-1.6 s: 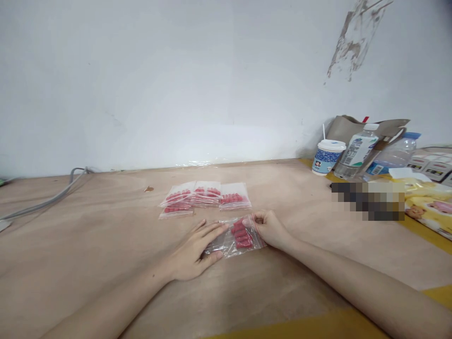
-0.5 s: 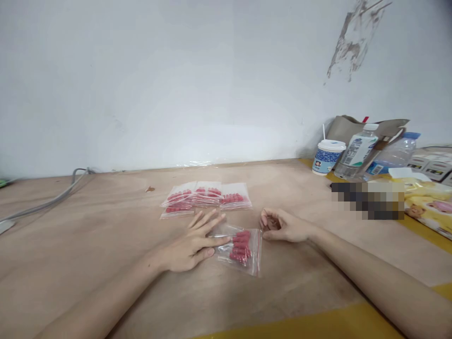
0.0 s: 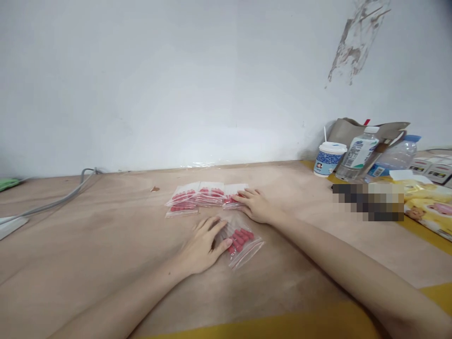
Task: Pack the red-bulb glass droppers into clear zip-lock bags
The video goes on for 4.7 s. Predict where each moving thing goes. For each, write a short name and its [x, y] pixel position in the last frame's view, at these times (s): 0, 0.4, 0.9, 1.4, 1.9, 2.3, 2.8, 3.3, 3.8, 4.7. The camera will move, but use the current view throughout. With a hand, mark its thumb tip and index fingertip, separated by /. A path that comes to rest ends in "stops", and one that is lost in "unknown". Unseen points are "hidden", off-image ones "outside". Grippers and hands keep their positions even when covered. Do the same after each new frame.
zip-lock bag of red droppers: [239, 242] [233, 240] [233, 240] [245, 229] [240, 206] [240, 205] [240, 203] [238, 200] [239, 201] [238, 205]
zip-lock bag of red droppers: [236, 196] [228, 192] [210, 194] stops
pile of bagged red droppers: [194, 199] [193, 196] [174, 198] [167, 200] stops
left hand: [230, 241]/[229, 222] [211, 206]/[211, 190] [181, 205]/[182, 193] [230, 228]/[235, 216] [233, 221]/[238, 214] [236, 218]/[236, 218] [250, 216]/[249, 212] [251, 212]/[249, 214] [241, 210]/[240, 213] [228, 214]/[229, 205]
right hand: [240, 207]/[232, 196] [232, 198]/[224, 191] [208, 205]/[204, 191] [244, 234]/[236, 217] [249, 216]/[245, 200] [258, 215]/[254, 216] [257, 211]/[259, 215] [255, 211]/[258, 214] [257, 209]/[258, 213] [244, 226]/[235, 210]

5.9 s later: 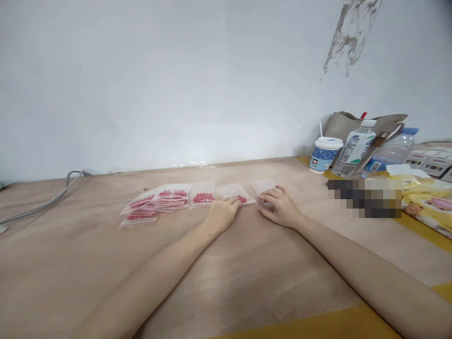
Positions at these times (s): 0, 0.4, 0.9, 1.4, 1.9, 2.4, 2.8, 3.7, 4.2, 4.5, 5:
zip-lock bag of red droppers: [234, 196] [237, 200] [237, 197] [237, 196] [235, 199] [234, 201] [234, 203] [266, 191] stops
zip-lock bag of red droppers: [203, 195] [203, 195] [203, 195] [203, 195] [203, 195] [203, 195] [202, 193] [227, 199] [226, 199] stops
left hand: [238, 204]/[240, 204] [234, 216]/[238, 211] [245, 210]/[244, 205] [249, 206]/[247, 209] [232, 208]/[230, 211] [224, 206]/[222, 211] [223, 211]/[217, 204] [226, 212]/[233, 201] [226, 213]/[231, 203] [235, 210]/[237, 206] [240, 206]/[237, 209]
right hand: [261, 208]/[257, 200] [255, 206]/[254, 208] [254, 206]/[256, 210] [255, 206]/[255, 208] [255, 206]/[254, 208] [256, 206]/[254, 209] [254, 209]/[248, 200] [276, 195]/[274, 192] [244, 205]/[244, 207] stops

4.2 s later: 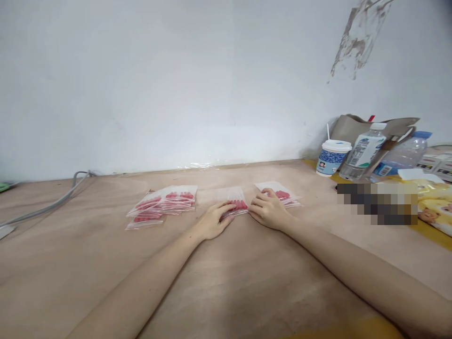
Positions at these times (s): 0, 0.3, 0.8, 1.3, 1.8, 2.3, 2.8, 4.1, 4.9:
zip-lock bag of red droppers: [232, 202] [232, 200] [232, 198] [233, 202] [233, 202] [247, 191] [268, 197] [275, 191] [275, 191]
zip-lock bag of red droppers: hidden hidden hidden hidden hidden [183, 196] [215, 199] [232, 198] [233, 199]
left hand: [232, 216]/[238, 206] [242, 213]/[244, 209] [246, 209]/[244, 212] [226, 212]/[224, 214] [224, 213]/[220, 215] [194, 202]/[193, 195] [229, 206]/[231, 202] [243, 210]/[246, 209] [242, 208]/[243, 210]
right hand: [251, 208]/[251, 210] [250, 208]/[252, 211] [249, 208]/[251, 211] [251, 208]/[253, 211] [250, 209]/[249, 209] [256, 193]/[252, 191] [277, 206]/[276, 198] [249, 208]/[249, 209] [251, 206]/[250, 210]

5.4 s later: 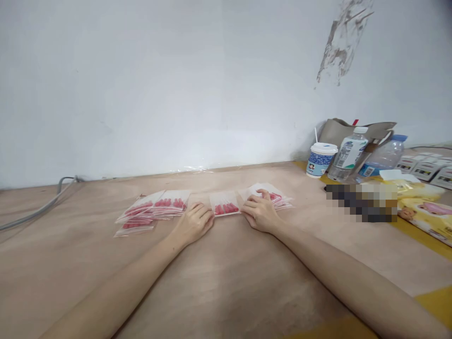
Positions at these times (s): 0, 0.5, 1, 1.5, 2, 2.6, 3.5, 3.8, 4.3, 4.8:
zip-lock bag of red droppers: [225, 205] [226, 205] [246, 198] [256, 198] [256, 195] [256, 195] [256, 195] [256, 195] [256, 195] hidden
zip-lock bag of red droppers: hidden hidden [175, 201] [178, 200] [228, 208] [225, 206] [226, 205] [223, 208] [226, 205] [261, 196]
left hand: [215, 215]/[214, 218] [215, 216]/[211, 219] [180, 216]/[178, 196] [181, 198]/[187, 195] [226, 224]/[232, 211] [231, 220]/[236, 216] [223, 216]/[224, 219] [212, 219]/[210, 223] [206, 221]/[205, 202] [193, 209]/[197, 209]
right hand: [244, 209]/[244, 214] [241, 212]/[238, 209] [254, 202]/[252, 198] [258, 213]/[260, 200] [241, 214]/[239, 213] [243, 213]/[242, 217] [244, 212]/[244, 216] [243, 213]/[243, 217] [243, 208]/[233, 207] [275, 203]/[274, 196]

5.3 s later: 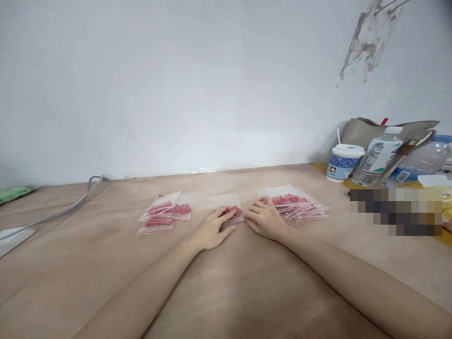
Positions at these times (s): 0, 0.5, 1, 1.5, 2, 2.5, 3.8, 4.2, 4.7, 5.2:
zip-lock bag of red droppers: [228, 208] [230, 210] [231, 206] [232, 210] [233, 211] [247, 200] [272, 196] stops
zip-lock bag of red droppers: [181, 208] [181, 208] [181, 208] [181, 208] [181, 208] [183, 206] [234, 209] [235, 205] [235, 207] [234, 210]
left hand: [234, 227]/[237, 211] [235, 227]/[240, 211] [243, 219]/[247, 222] [228, 221]/[231, 222] [223, 222]/[219, 226] [191, 220]/[197, 203] [234, 230]/[239, 217] [245, 220]/[248, 220] [243, 217]/[242, 220] [225, 220]/[221, 224]
right hand: [247, 217]/[245, 217] [248, 217]/[247, 221] [248, 217]/[248, 219] [251, 216]/[250, 220] [250, 217]/[250, 220] [261, 200]/[255, 202] [251, 217]/[251, 221] stops

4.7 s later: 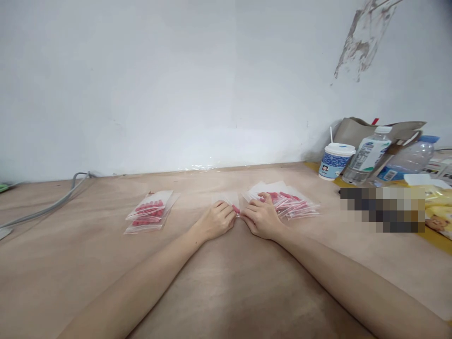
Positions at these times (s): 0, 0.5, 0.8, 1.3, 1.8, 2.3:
zip-lock bag of red droppers: [227, 205] [226, 209] [226, 209] [224, 210] [234, 197] [258, 200]
zip-lock bag of red droppers: [153, 202] [153, 202] [153, 202] [153, 202] [155, 203] [205, 205]
left hand: [235, 216]/[234, 219] [216, 219]/[212, 223] [217, 217]/[210, 222] [214, 222]/[211, 223] [171, 206]/[163, 206] [217, 216]/[217, 207]
right hand: [245, 214]/[243, 217] [244, 215]/[243, 218] [245, 214]/[243, 218] [240, 217]/[237, 212] [246, 199]/[243, 200] [259, 210]/[268, 208]

